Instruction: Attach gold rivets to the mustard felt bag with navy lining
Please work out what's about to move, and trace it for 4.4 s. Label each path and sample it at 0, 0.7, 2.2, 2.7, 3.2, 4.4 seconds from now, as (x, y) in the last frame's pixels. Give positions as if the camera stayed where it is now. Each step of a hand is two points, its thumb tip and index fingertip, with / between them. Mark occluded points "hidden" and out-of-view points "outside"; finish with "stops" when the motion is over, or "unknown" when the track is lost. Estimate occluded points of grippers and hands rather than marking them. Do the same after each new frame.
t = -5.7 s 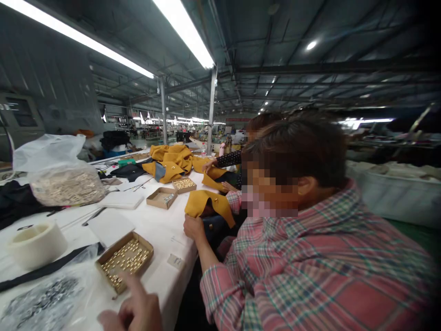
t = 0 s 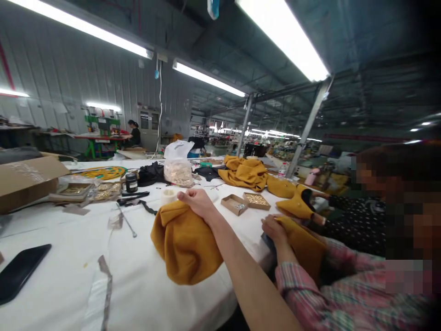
mustard felt bag with navy lining: (187, 243) (158, 279) (150, 258) (141, 284) (141, 293) (166, 273)
right hand: (177, 194)/(189, 202) (156, 200)/(165, 222) (152, 245)/(185, 249) outside (150, 256)/(144, 244) (203, 231)/(201, 232)

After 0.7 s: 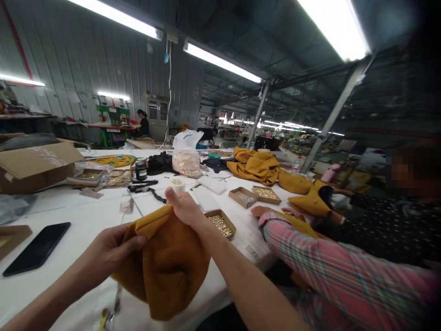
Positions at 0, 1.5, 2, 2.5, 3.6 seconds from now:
mustard felt bag with navy lining: (167, 262) (160, 243) (151, 265) (151, 272) (175, 257)
right hand: (165, 186)/(174, 209) (162, 230)/(194, 236) (134, 326)/(147, 315) (159, 240)/(154, 228) (212, 220)/(210, 221)

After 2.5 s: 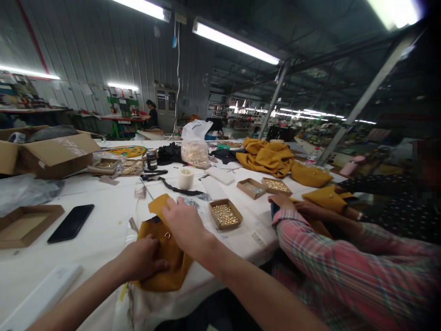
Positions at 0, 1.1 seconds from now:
mustard felt bag with navy lining: (164, 250) (185, 238)
left hand: (167, 261)/(158, 254) (149, 246)/(160, 220)
right hand: (171, 224)/(166, 213) (220, 207)/(218, 208)

